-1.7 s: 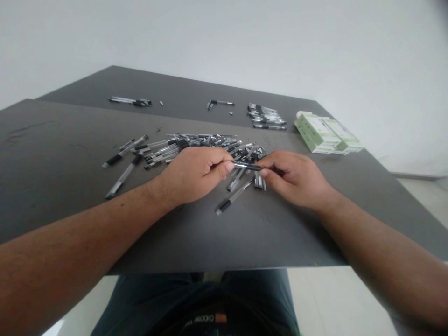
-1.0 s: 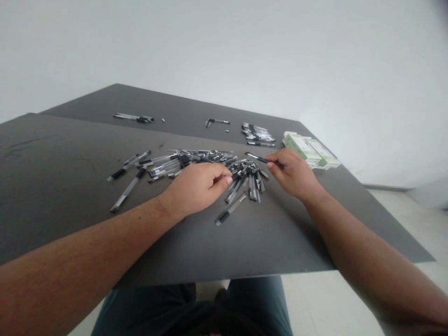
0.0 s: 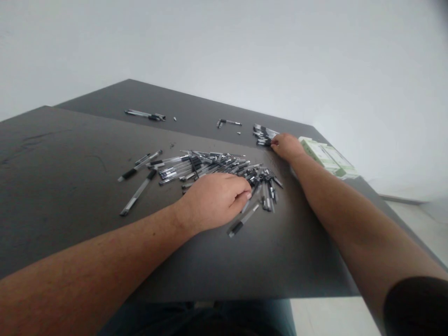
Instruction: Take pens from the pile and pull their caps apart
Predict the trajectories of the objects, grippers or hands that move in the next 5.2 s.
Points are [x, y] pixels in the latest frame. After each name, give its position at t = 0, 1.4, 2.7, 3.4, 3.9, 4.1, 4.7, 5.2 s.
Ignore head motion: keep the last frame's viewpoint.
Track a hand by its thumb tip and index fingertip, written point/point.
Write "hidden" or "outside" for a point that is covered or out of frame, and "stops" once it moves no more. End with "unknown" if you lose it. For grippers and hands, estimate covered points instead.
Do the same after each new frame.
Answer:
clear pen barrel with black grip: [244, 219] [244, 219] [244, 219] [245, 219] [241, 220] [240, 221] [260, 199] [270, 167]
left hand: [246, 193]/[244, 198] [247, 196]/[245, 199] [246, 202]/[246, 204] [245, 189]/[244, 191] [245, 190]/[244, 193] [245, 190]/[244, 194] [239, 178]/[239, 179] [228, 174]/[231, 172]
right hand: [273, 145]/[272, 144] [286, 154]/[284, 154] [279, 170]/[274, 169] [262, 204]/[259, 205] [252, 217]/[250, 218] [250, 218]/[246, 219] [260, 202]/[258, 202] [273, 174]/[265, 169]

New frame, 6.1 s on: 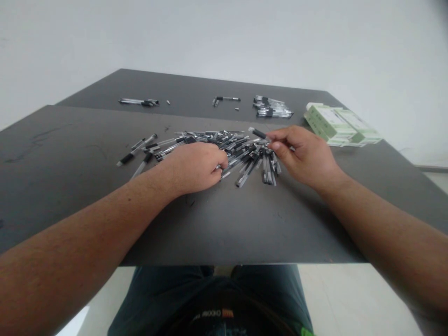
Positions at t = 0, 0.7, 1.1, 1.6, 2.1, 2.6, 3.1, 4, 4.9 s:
clear pen with black grip: [141, 166] [141, 166] [141, 166] [141, 166] [141, 166] [141, 166] [137, 180] [164, 170] [149, 159]
left hand: [217, 169]/[220, 170] [221, 168]/[232, 165] [216, 171]/[226, 172] [215, 173]/[222, 176] [210, 153]/[218, 154] [136, 159]/[144, 155] [146, 160]/[157, 156] [147, 157]/[154, 159] [141, 163]/[144, 164]

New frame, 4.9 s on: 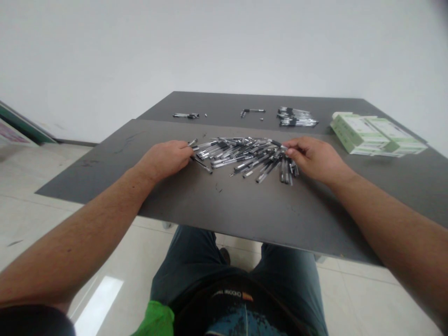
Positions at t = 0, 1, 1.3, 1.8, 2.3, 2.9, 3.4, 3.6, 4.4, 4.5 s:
clear pen barrel with black grip: [283, 147] [283, 149] [277, 155] [277, 157] [279, 156] [279, 156] [278, 155] [278, 156] stops
thin black ink refill: hidden [243, 114] [245, 126] [243, 134] [240, 130] [241, 131] [246, 135] [252, 142] [262, 156] [262, 156]
left hand: [186, 158]/[187, 159] [248, 132]/[249, 139] [248, 143]/[254, 143] [249, 128]/[252, 139] [242, 122]/[240, 127] [245, 124]/[241, 128] [248, 131]/[244, 131] [255, 143]/[253, 141] [257, 157]/[257, 158] [255, 156]/[255, 159]
right hand: [287, 151]/[279, 148] [288, 153]/[282, 151] [283, 158]/[277, 159] [283, 160]/[277, 161] [284, 159]/[278, 159] [284, 159]/[277, 158] [283, 158]/[277, 157] [283, 159]/[276, 159] [282, 161]/[274, 162] [281, 162]/[273, 162]

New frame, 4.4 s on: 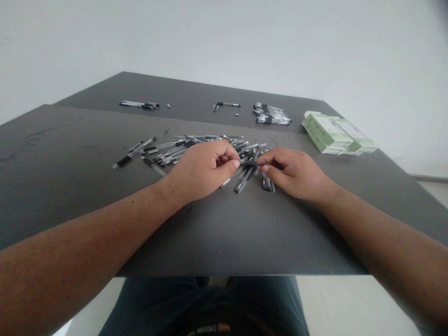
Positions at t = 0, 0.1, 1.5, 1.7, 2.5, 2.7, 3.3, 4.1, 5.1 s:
clear pen barrel with black grip: [258, 164] [257, 164] [259, 168] [259, 169] [259, 171] [258, 171] stops
left hand: [236, 164]/[236, 164] [234, 164]/[233, 167] [234, 168]/[234, 171] [235, 168]/[234, 171] [235, 169]/[234, 173] [234, 170]/[235, 174] [235, 171]/[236, 175] [235, 172]/[237, 176] [234, 173]/[234, 171]
right hand: [264, 167]/[255, 168] [264, 168]/[255, 168] [260, 169]/[262, 175] [259, 173]/[260, 171] [259, 173]/[260, 173] [260, 171]/[261, 177] [260, 173]/[261, 177] [260, 175]/[263, 178] [257, 176]/[259, 180]

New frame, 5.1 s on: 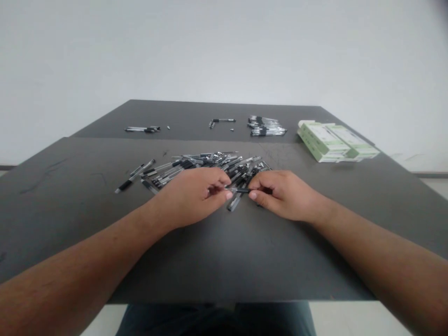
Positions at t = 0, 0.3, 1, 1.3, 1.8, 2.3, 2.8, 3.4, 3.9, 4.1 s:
clear pen barrel with black grip: [247, 191] [251, 183] [251, 180] [251, 181] [252, 181] [256, 179] [252, 184] [250, 189] [249, 193] [248, 192]
small silver pen tip: [232, 130] [232, 130] [232, 130] [227, 135] [211, 150] [219, 177] [225, 182] [230, 187] [232, 192] [231, 192]
left hand: [226, 193]/[226, 190] [216, 134]/[215, 136] [230, 131]/[232, 131] [228, 130]/[226, 131] [209, 154]/[208, 153] [215, 178]/[218, 177] [219, 183]/[226, 181] [223, 189]/[229, 187] [226, 193]/[231, 192] [225, 192]/[230, 192]
right hand: [249, 194]/[252, 197] [251, 186]/[256, 190] [251, 182]/[256, 187] [251, 182]/[255, 188] [251, 184]/[254, 188] [257, 182]/[259, 185] [256, 188]/[256, 190] [252, 193]/[253, 194] [249, 196]/[248, 197] [249, 194]/[246, 197]

